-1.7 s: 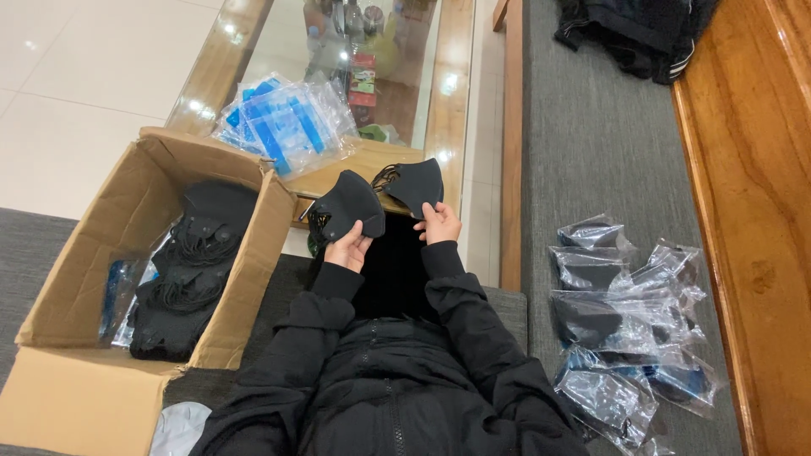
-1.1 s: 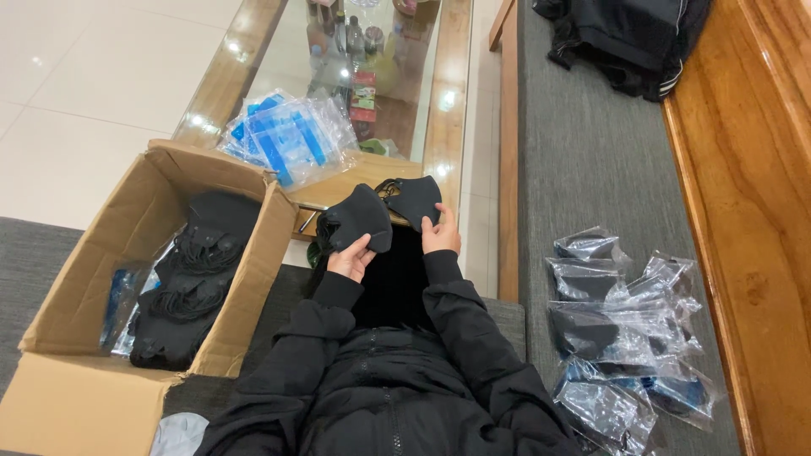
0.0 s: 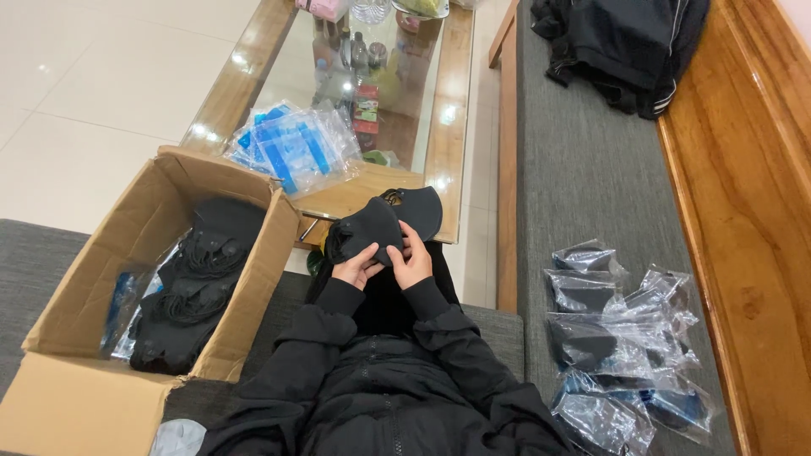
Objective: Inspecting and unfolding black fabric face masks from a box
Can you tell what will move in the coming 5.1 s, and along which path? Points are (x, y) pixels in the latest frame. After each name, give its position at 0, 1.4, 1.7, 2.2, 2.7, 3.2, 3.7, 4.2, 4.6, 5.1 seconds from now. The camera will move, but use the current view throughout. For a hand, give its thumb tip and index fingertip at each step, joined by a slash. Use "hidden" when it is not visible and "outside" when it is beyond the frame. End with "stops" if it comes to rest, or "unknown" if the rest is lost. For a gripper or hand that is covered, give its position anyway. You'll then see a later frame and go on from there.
black face mask: hidden (361, 227) (372, 221) (416, 207) stops
right hand: (390, 246)/(400, 221) (385, 248)/(385, 238) (392, 242)/(386, 237) (421, 226)/(426, 227) (426, 228)/(440, 220) (425, 227)/(437, 216) (391, 241)/(404, 219) (390, 243)/(405, 219) (385, 250)/(396, 220) (390, 248)/(401, 238)

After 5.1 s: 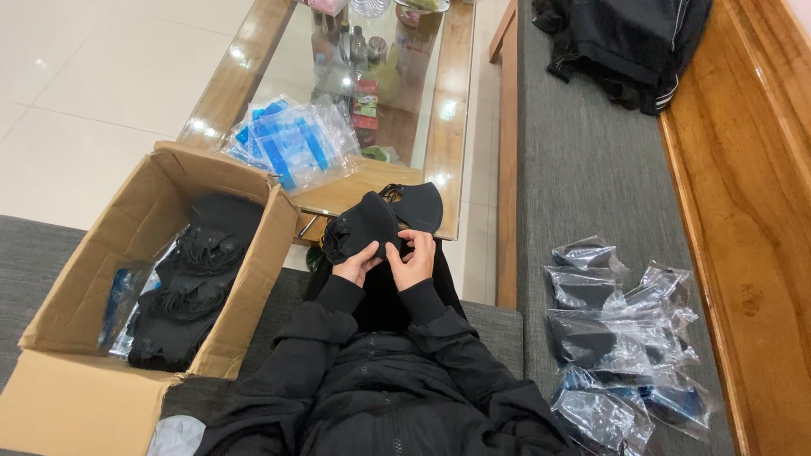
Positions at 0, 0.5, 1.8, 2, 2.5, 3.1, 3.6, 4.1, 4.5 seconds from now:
black face mask: hidden hidden (368, 227) (368, 223) (383, 210) (417, 208) (418, 207) (425, 207) (425, 207)
right hand: (388, 246)/(400, 235) (390, 243)/(394, 227) (382, 246)/(383, 238) (382, 246)/(379, 240) (403, 224)/(407, 221) (426, 224)/(441, 215) (428, 222)/(437, 211) (388, 239)/(404, 214) (387, 244)/(401, 218)

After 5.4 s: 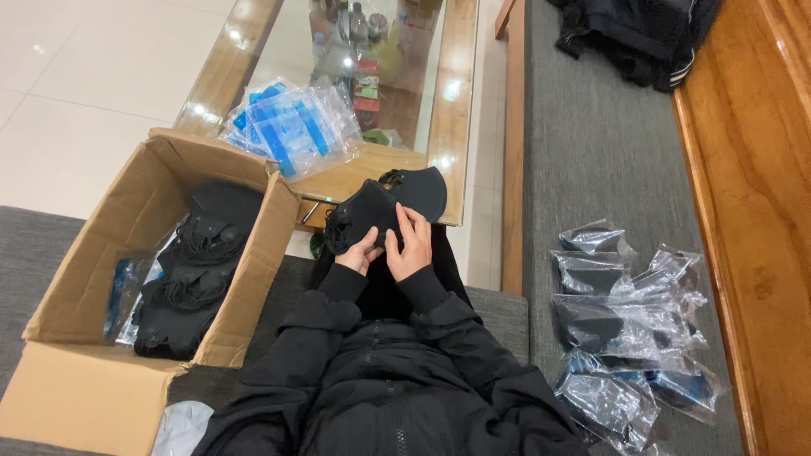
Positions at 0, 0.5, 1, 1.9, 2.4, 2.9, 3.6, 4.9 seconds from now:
black face mask: hidden hidden (369, 212) (389, 191) (418, 192) stops
right hand: (388, 231)/(397, 202) (393, 229)/(396, 204) (386, 228)/(394, 229) (411, 210)/(415, 206) (431, 209)/(435, 206) (431, 210)/(446, 200) (395, 226)/(403, 203) (395, 227)/(400, 225)

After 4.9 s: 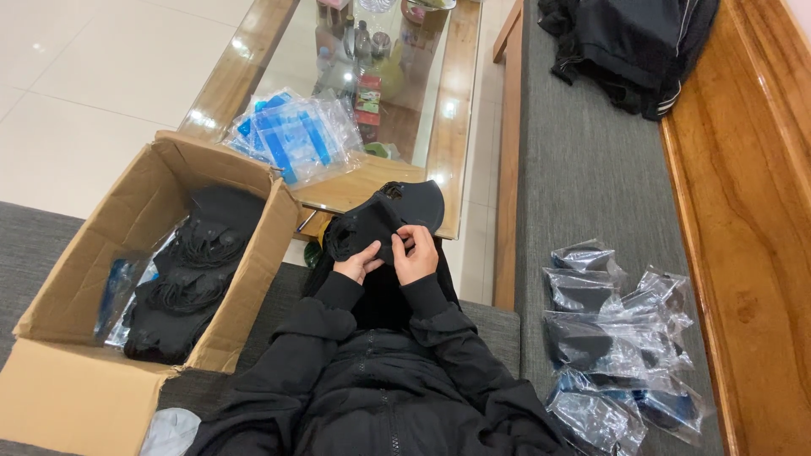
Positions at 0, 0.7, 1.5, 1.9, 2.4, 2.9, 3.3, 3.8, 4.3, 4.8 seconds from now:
black face mask: (369, 223) (363, 221) (416, 199) (416, 205) stops
left hand: (383, 241)/(375, 240) (377, 232)/(373, 234) (367, 234)/(371, 240) (370, 236)/(375, 241) (370, 234)/(377, 240) (371, 234)/(379, 242) (376, 233)/(380, 244) (381, 233)/(375, 235) (389, 242)/(373, 236) (388, 242)/(373, 234)
right hand: (395, 235)/(399, 233) (387, 240)/(389, 233) (423, 218)/(430, 214) (425, 222)/(442, 208) (424, 223)/(437, 206) (421, 222)/(431, 207) (385, 235)/(399, 211) (388, 231)/(402, 203) (391, 218)/(390, 206) (394, 216)/(386, 210)

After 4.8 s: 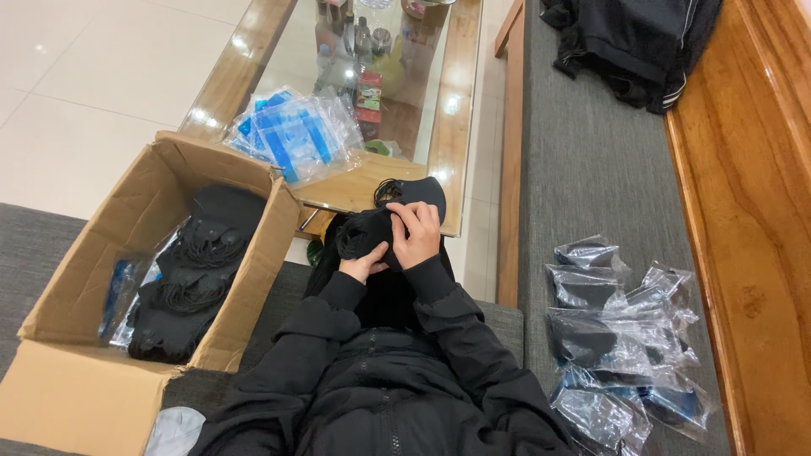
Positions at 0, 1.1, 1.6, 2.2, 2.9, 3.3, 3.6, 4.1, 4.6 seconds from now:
stack of black face masks: (366, 236) (359, 222) (358, 223) (355, 219) (359, 220) (365, 220) (369, 221) (375, 229) (374, 237)
black face mask: hidden (363, 219) (368, 220) (418, 198) stops
left hand: (390, 238)/(375, 231) (374, 229)/(373, 234) (376, 233)/(376, 240) (367, 229)/(359, 239) (373, 233)/(369, 242) (378, 228)/(380, 238) (384, 232)/(378, 238) (394, 246)/(382, 243) (398, 250)/(386, 241)
right hand: (394, 212)/(387, 206) (387, 234)/(386, 227) (394, 224)/(394, 216) (429, 214)/(433, 212) (426, 217)/(435, 207) (391, 223)/(409, 199) (390, 230)/(402, 203) (397, 221)/(409, 192) (405, 214)/(404, 208)

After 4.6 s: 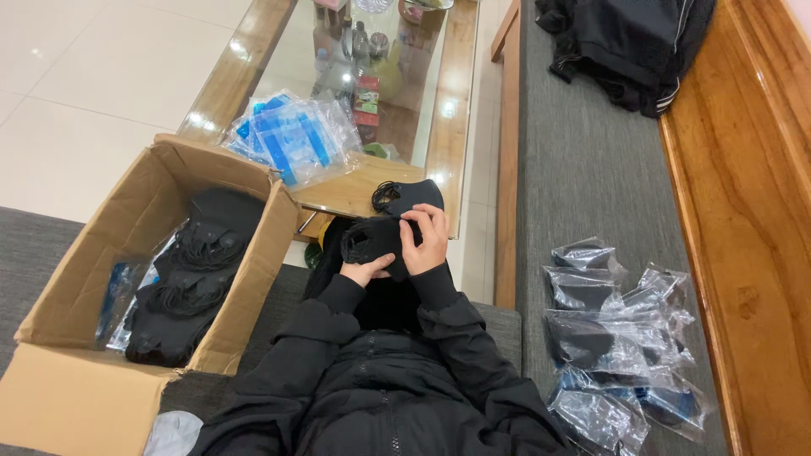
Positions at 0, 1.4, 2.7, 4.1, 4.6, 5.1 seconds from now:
stack of black face masks: (373, 242) (360, 222) (359, 223) (370, 239) stops
black face mask: hidden (362, 224) (416, 201) stops
left hand: (396, 255)/(384, 246) (374, 235)/(369, 245) (373, 237)/(369, 248) (394, 244)/(380, 238) stops
right hand: (404, 219)/(403, 213) (394, 232)/(392, 226) (424, 226)/(428, 213) (391, 224)/(390, 204) (399, 219)/(397, 205) (393, 223)/(397, 210)

